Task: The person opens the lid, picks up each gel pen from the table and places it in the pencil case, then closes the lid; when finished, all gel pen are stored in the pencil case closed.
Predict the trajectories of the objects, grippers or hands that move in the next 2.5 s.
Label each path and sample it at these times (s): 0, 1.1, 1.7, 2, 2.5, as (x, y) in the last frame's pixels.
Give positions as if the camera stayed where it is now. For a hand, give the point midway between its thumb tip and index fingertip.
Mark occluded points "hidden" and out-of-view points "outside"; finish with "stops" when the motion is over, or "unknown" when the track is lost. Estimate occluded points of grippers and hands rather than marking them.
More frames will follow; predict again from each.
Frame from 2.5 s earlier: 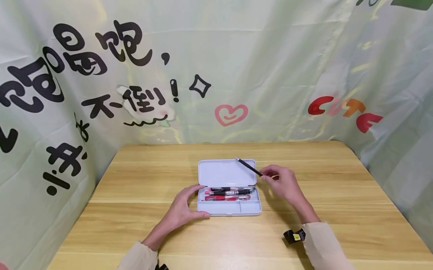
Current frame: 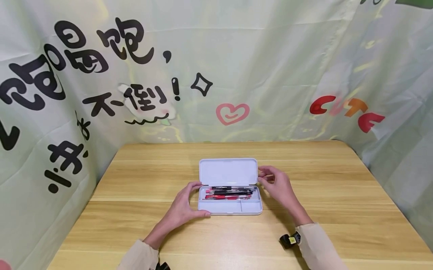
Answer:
pale lavender pencil case with hinged lid: (229, 185) (230, 195) (229, 199) stops
right hand: (262, 175) (263, 186) (260, 197) stops

